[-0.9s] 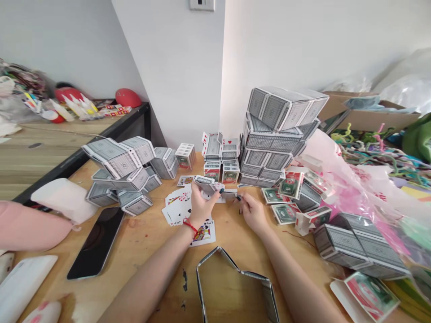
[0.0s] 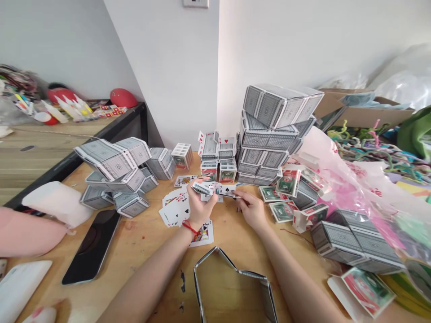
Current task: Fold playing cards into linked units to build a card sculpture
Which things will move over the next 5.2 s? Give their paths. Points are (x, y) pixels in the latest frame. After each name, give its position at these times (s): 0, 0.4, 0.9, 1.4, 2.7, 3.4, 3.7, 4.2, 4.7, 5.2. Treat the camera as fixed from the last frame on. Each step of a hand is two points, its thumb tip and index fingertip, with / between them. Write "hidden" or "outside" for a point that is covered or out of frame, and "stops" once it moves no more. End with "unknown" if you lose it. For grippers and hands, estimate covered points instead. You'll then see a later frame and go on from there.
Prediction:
L-shaped unit of folded cards: (213, 189) (214, 191) (220, 192) (219, 193) (218, 200) (218, 198) (221, 192) (236, 198) (231, 210) (232, 213)
left hand: (216, 193)/(203, 181) (218, 193)/(204, 175) (223, 197)/(213, 177) (221, 197)/(213, 180) (227, 203)/(217, 192) (224, 201)/(216, 188) (224, 198)/(213, 183) (218, 206)/(225, 179) (226, 195)/(231, 189) (228, 195)/(230, 194)
right hand: (238, 199)/(233, 193) (244, 205)/(234, 185) (241, 197)/(238, 184) (234, 204)/(233, 189) (230, 204)/(223, 202) (231, 204)/(225, 200) (236, 200)/(235, 187) (247, 188)/(248, 185) (238, 193)/(236, 187) (241, 196)/(236, 192)

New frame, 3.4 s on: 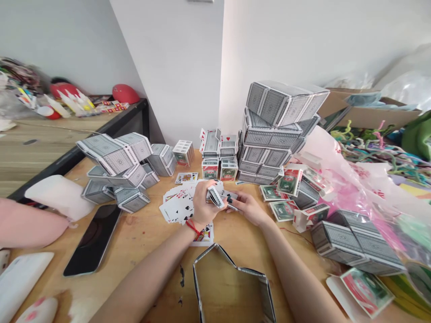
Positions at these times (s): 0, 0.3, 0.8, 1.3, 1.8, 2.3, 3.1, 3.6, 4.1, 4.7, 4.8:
L-shaped unit of folded cards: (218, 196) (221, 190) (236, 195) (231, 207) (232, 211) (230, 214) (226, 219) (221, 218) stops
left hand: (224, 199)/(216, 185) (224, 196)/(214, 180) (219, 203)/(226, 176) (227, 193)/(232, 187) (228, 193)/(231, 192) (231, 197)/(229, 201) (230, 197)/(228, 203) (229, 196)/(228, 201) (228, 195)/(225, 199) stops
right hand: (231, 201)/(225, 197) (236, 198)/(236, 184) (248, 186)/(248, 184) (239, 191)/(236, 185) (242, 194)/(236, 190) (244, 187)/(238, 192) (231, 197)/(229, 201) (229, 201)/(227, 202) (229, 197)/(231, 208) stops

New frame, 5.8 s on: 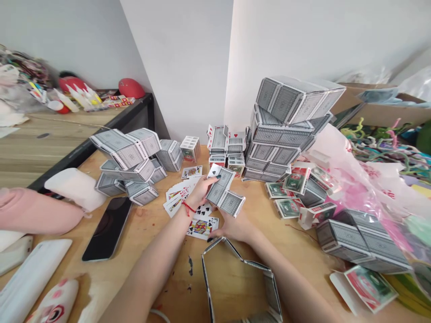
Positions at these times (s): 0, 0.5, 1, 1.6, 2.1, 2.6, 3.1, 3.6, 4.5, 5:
L-shaped unit of folded cards: (224, 191) (224, 191) (223, 188) (224, 190) (226, 192) (226, 195) (226, 197) (227, 198) (229, 200) (231, 202)
jack face card: (202, 227) (205, 226) (225, 203) (244, 183) (241, 186) (242, 189) (243, 192) stops
left hand: (220, 180)/(222, 181) (220, 179)/(221, 180) (219, 178)/(221, 177) (218, 181)/(219, 175) (220, 182)/(222, 175) (220, 183)/(221, 177) (222, 184)/(224, 177) (222, 184)/(224, 177) (224, 185)/(227, 177) (230, 187)/(233, 180)
right hand: (210, 235)/(212, 210) (217, 217)/(219, 216) (241, 196)/(239, 198) (256, 183)/(256, 186) (250, 187)/(247, 182) (250, 189)/(243, 185) (250, 190)/(243, 186) (246, 191)/(245, 188) (242, 194)/(241, 192) (239, 195)/(239, 196)

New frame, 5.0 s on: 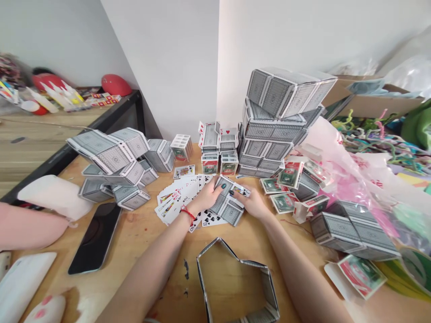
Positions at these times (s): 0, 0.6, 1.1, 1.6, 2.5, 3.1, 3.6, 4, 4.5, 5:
L-shaped unit of folded cards: (226, 201) (224, 199) (226, 202) (225, 201) (226, 210) (226, 208) (226, 209) (227, 197) (221, 188) (221, 188)
jack face card: (239, 193) (236, 191) (235, 192) (235, 192) (230, 189) (228, 189) (227, 189) hidden hidden hidden
left hand: (224, 186)/(227, 179) (221, 184)/(223, 178) (223, 187)/(226, 182) (222, 185)/(224, 180) (230, 192)/(229, 193) (231, 198)/(229, 192) (230, 198)/(230, 191) (226, 186)/(224, 181) (216, 177)/(217, 174) (220, 180)/(219, 175)
right hand: (233, 193)/(234, 194) (236, 191)/(241, 196) (232, 192)/(237, 197) (236, 197)/(237, 202) (228, 196)/(236, 204) (232, 192)/(238, 204) (233, 191)/(238, 201) (244, 181)/(238, 191) (237, 192)/(233, 187) (242, 186)/(232, 181)

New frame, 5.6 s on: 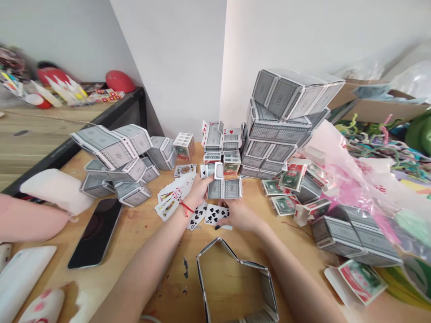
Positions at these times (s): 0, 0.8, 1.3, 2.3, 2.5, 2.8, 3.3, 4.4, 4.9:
L-shaped unit of folded cards: (220, 185) (207, 176) (212, 177) (218, 179) (217, 179) (214, 181) (216, 183) (219, 186) (220, 187)
ten of spades card: (217, 214) (235, 192) (232, 195) (236, 196) (239, 195) (236, 195) (236, 196) (238, 188) hidden
left hand: (218, 175)/(217, 169) (199, 169)/(192, 162) (205, 170)/(200, 163) (220, 179)/(216, 168) (217, 178)/(214, 168) (211, 180)/(217, 171) (213, 182)/(216, 180) (216, 187)/(220, 185) unknown
right hand: (216, 223)/(218, 208) (234, 192)/(233, 196) (230, 193)/(231, 198) (234, 190)/(238, 196) (235, 193)/(235, 196) (232, 197)/(232, 199) (231, 195)/(233, 198) (233, 193)/(233, 196) (229, 192)/(233, 197)

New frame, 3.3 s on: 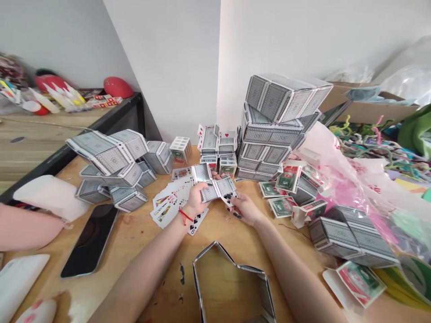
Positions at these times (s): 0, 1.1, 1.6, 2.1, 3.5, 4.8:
L-shaped unit of folded cards: (213, 186) (216, 188) (216, 190) (215, 190) (216, 192) (235, 184)
right hand: (227, 197)/(230, 201) (229, 196)/(229, 199) (226, 195)/(229, 200) (220, 201)/(227, 204) (223, 201)/(229, 207) (249, 186)/(250, 188)

